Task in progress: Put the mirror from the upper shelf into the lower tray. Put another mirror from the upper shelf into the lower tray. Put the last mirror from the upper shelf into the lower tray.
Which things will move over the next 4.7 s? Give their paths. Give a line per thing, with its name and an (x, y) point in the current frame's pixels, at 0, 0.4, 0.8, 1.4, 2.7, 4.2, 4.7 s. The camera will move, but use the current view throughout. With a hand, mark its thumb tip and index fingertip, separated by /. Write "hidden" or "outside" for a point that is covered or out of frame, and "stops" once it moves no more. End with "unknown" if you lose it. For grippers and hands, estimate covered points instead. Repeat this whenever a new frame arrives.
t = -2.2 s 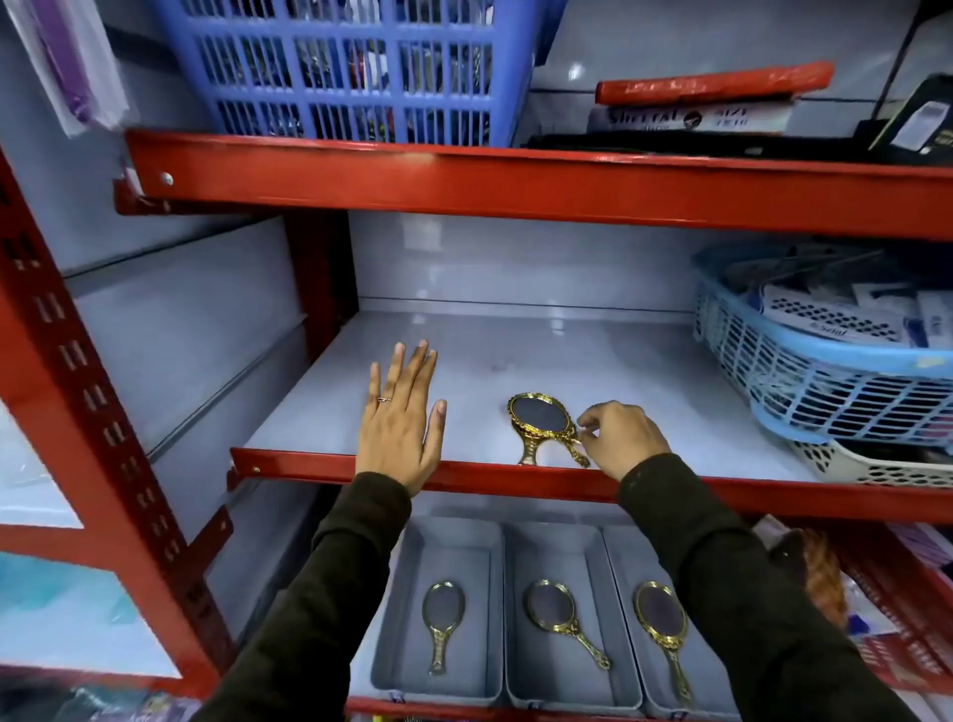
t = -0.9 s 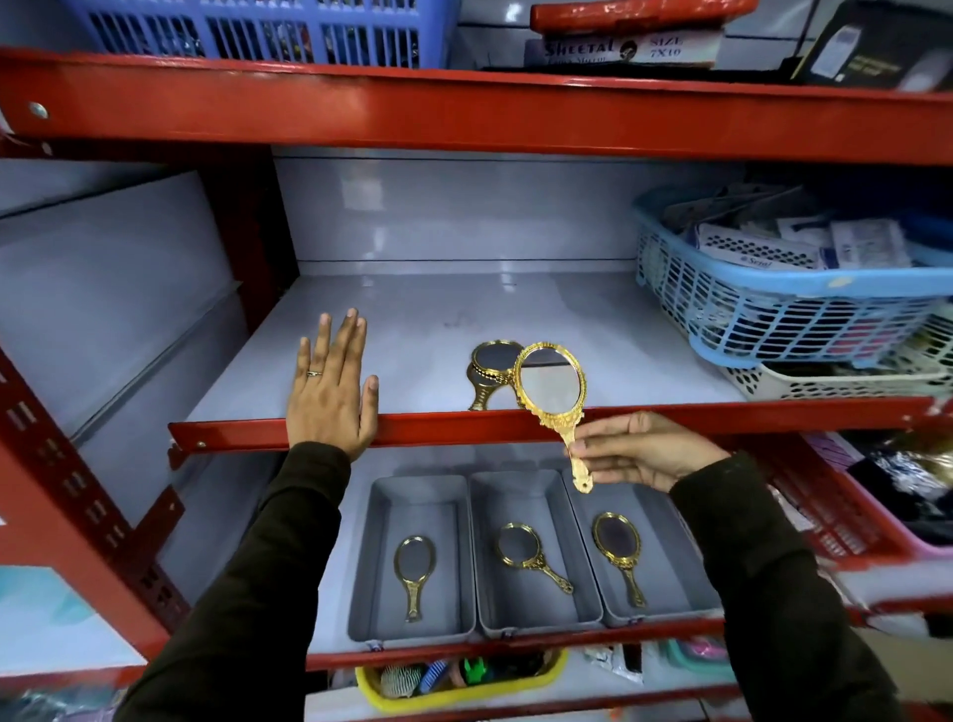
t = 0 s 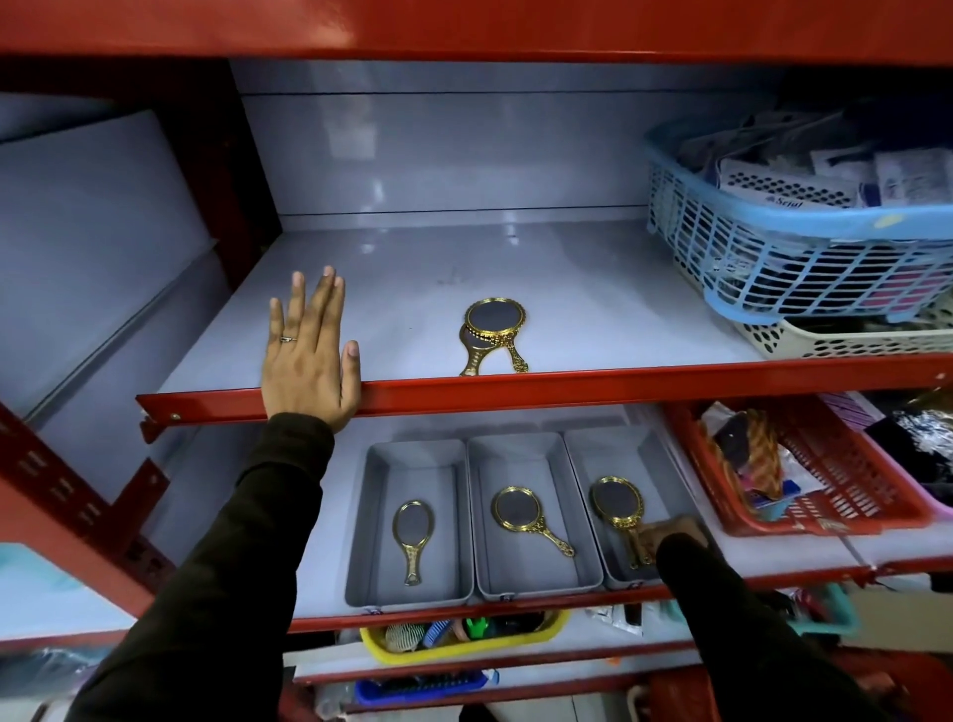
round gold hand mirror: (499, 326) (499, 326) (499, 326) (509, 295) (523, 509) stops
small oval gold hand mirror: (475, 347) (475, 347) (475, 347) (475, 347) (475, 347) (487, 326) (455, 374)
right hand: (664, 519)/(660, 531) (622, 490)/(625, 496) (510, 333)/(533, 342) (511, 334)/(509, 337) (537, 525)/(535, 521) (484, 354)/(507, 337) (469, 414)/(460, 413)

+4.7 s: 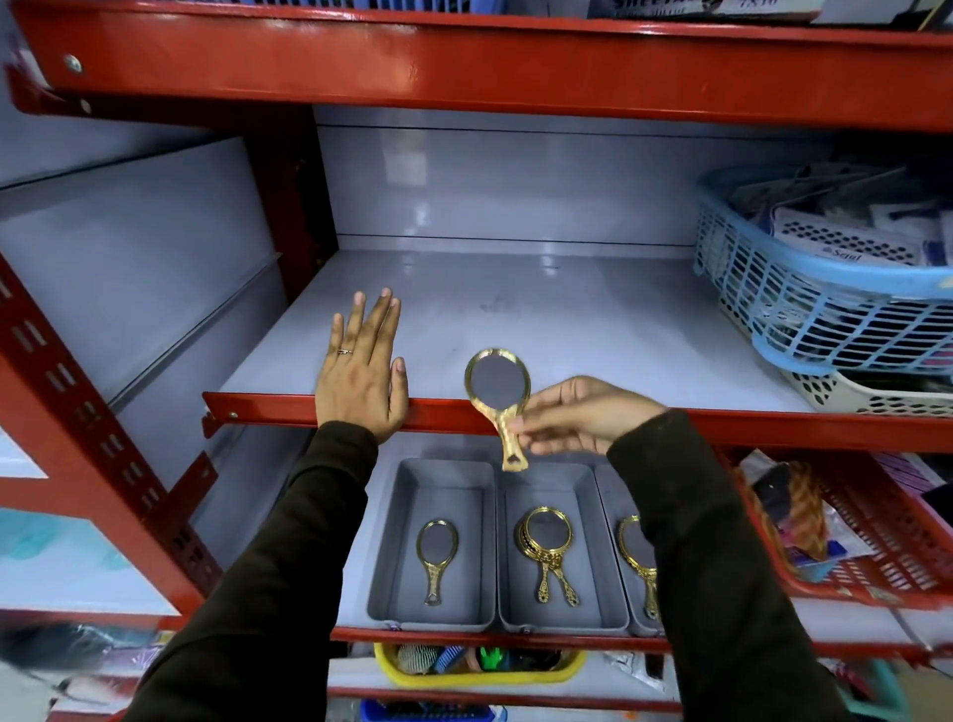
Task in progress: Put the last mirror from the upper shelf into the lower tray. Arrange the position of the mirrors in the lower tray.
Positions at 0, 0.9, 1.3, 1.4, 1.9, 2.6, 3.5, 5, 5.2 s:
small oval gold hand mirror: (500, 397) (439, 553) stops
left hand: (396, 359)/(387, 300) (395, 358)/(388, 300) (396, 372)/(381, 319) (411, 421)/(390, 374) (573, 534)/(569, 516) (639, 521)/(658, 549) (653, 524)/(667, 557) (527, 520)/(538, 556) (528, 519)/(545, 558)
right hand: (512, 438)/(503, 436) (451, 551)/(452, 565) (509, 521)/(499, 536) (539, 524)/(525, 536) (672, 554)/(650, 555) (674, 557)/(666, 592) (672, 551)/(657, 576) (565, 530)/(548, 560) (566, 533)/(552, 560)

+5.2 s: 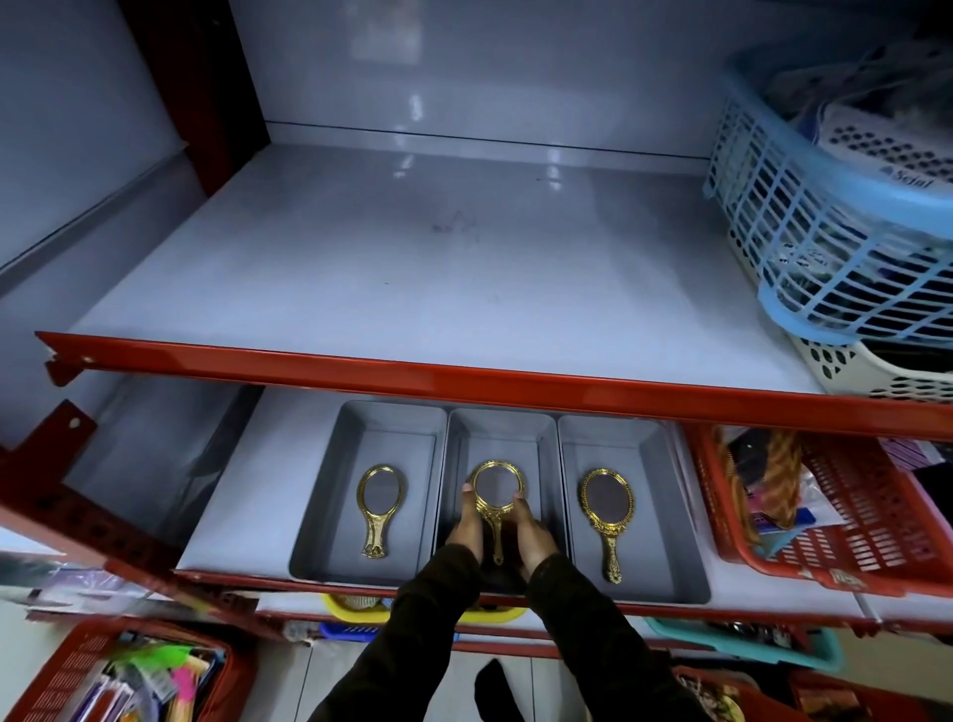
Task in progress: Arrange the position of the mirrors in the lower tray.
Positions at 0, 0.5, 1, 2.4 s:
left hand: (469, 483)/(489, 519) (473, 485)/(485, 517) (361, 472)/(395, 483) (317, 464)/(340, 478)

